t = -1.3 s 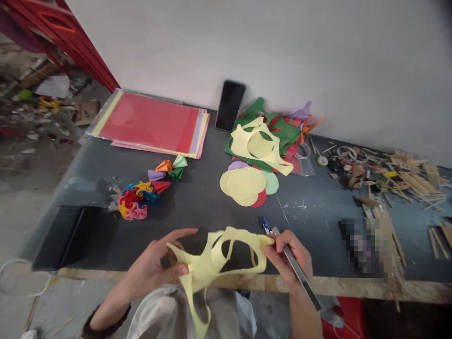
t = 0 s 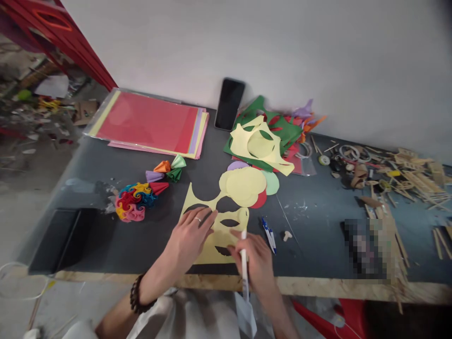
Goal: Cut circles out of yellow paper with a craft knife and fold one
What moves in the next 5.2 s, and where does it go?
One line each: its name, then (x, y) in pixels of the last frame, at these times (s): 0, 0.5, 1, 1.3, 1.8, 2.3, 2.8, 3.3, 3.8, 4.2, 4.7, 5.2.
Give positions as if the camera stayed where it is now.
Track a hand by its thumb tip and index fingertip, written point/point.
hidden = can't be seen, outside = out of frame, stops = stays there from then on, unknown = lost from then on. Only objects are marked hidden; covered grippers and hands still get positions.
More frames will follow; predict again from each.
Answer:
yellow paper sheet with circular holes: (215, 229) (210, 248) (212, 253) (221, 257) (301, 110) (283, 129) stops
silver craft knife: (244, 264) (226, 295) (237, 298) (264, 275) (298, 160) (221, 234) (219, 240) (246, 232) (250, 236) (254, 241) stops
yellow paper circle: (243, 187) (243, 187) (243, 187) (243, 187) (243, 187) (243, 187) (243, 187) (243, 187) (240, 198) (213, 247) (208, 279) (210, 267)
left hand: (209, 230)/(221, 213) (203, 230)/(216, 218) (202, 233)/(210, 213) (183, 233)/(190, 218) (200, 252)/(210, 240) (215, 251)/(218, 236) (214, 253)/(209, 261) (208, 271)/(217, 266) (210, 275)/(223, 257) (204, 264)/(197, 230) (205, 271)/(206, 270) (207, 256)/(206, 251)
right hand: (232, 246)/(235, 252) (216, 271)/(215, 288) (231, 269)/(227, 283) (248, 257)/(257, 271) (308, 132)/(303, 136) (223, 229)/(212, 221) (214, 244)/(209, 242) (248, 236)/(246, 224) (235, 208)/(231, 196) (237, 240)/(224, 230) (226, 273)/(223, 268) (224, 259)/(227, 258)

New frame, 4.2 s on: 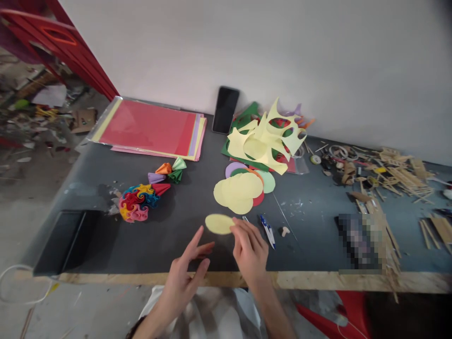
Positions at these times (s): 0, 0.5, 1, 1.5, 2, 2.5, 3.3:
yellow paper circle: (220, 224) (215, 258) (216, 247) (216, 246) (222, 251) (215, 252) (214, 258)
left hand: (207, 260)/(199, 227) (209, 265)/(209, 265) (210, 251)/(209, 247) (209, 249)/(210, 249) (211, 252)/(206, 261) (203, 257)/(200, 260) (208, 258)/(211, 259)
right hand: (238, 235)/(225, 226) (229, 266)/(226, 262) (226, 254)/(229, 253) (230, 246)/(239, 233) (213, 257)/(233, 230) (245, 246)/(259, 229) (230, 245)/(226, 238)

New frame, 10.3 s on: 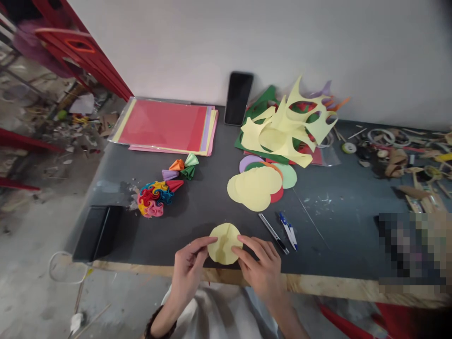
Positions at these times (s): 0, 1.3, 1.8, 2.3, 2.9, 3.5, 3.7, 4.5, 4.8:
left hand: (207, 247)/(215, 241) (212, 238)/(208, 241) (212, 236)/(206, 242) (211, 235)/(205, 242) (194, 251)/(218, 243) (189, 254)/(211, 244) (184, 260)/(209, 245) (200, 248)/(209, 229) (218, 260)/(207, 220)
right hand: (243, 248)/(233, 249) (237, 234)/(243, 244) (238, 232)/(245, 243) (238, 232)/(246, 242) (241, 233)/(246, 241) (252, 255)/(232, 243) (260, 259)/(239, 245) (230, 243)/(227, 245) (238, 252)/(228, 257)

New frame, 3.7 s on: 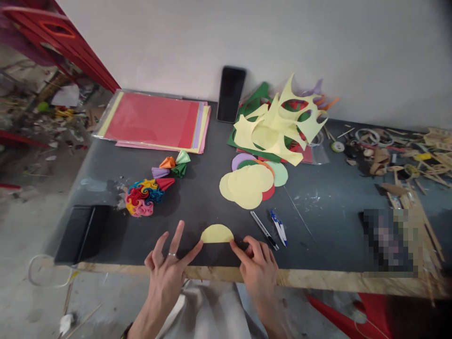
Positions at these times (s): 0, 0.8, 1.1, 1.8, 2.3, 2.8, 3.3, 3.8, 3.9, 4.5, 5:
yellow paper circle: (217, 234) (215, 235) (218, 248) (215, 234) stops
left hand: (176, 259)/(201, 243) (191, 248)/(200, 228) (209, 258)/(199, 219) (201, 245)/(212, 238) (203, 248)/(209, 245) (205, 239)/(202, 245) (203, 239)/(203, 242) (183, 255)/(204, 246) (182, 255)/(204, 246) (183, 255)/(204, 245) (188, 248)/(197, 229)
right hand: (251, 256)/(231, 243) (221, 241)/(218, 244) (229, 250)/(219, 256) (225, 250)/(217, 251) (223, 245)/(220, 245) (223, 235)/(225, 240) (223, 236)/(226, 239) (223, 236)/(229, 240) (226, 237)/(228, 241) (214, 270)/(214, 256) (234, 265)/(225, 255)

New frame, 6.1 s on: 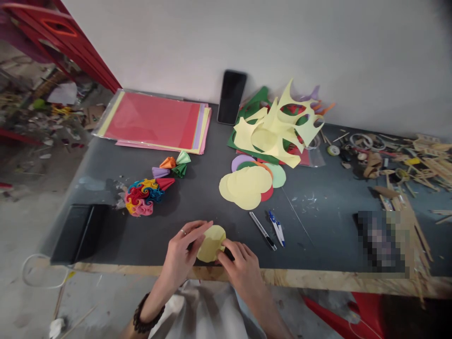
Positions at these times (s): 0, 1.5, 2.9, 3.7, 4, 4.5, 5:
yellow paper circle: (211, 243) (215, 245) (211, 247) (210, 248) (210, 250) (205, 255) (216, 246)
left hand: (201, 235)/(211, 224) (207, 250)/(213, 242) (213, 256)/(213, 253) (211, 259)/(214, 261) (212, 261)/(216, 264) (203, 266)/(208, 268) (211, 260)/(215, 251)
right hand: (223, 251)/(219, 255) (233, 250)/(239, 231) (227, 254)/(226, 250) (234, 255)/(228, 255) (230, 260)/(223, 257) (234, 259)/(238, 257) (227, 255)/(238, 226)

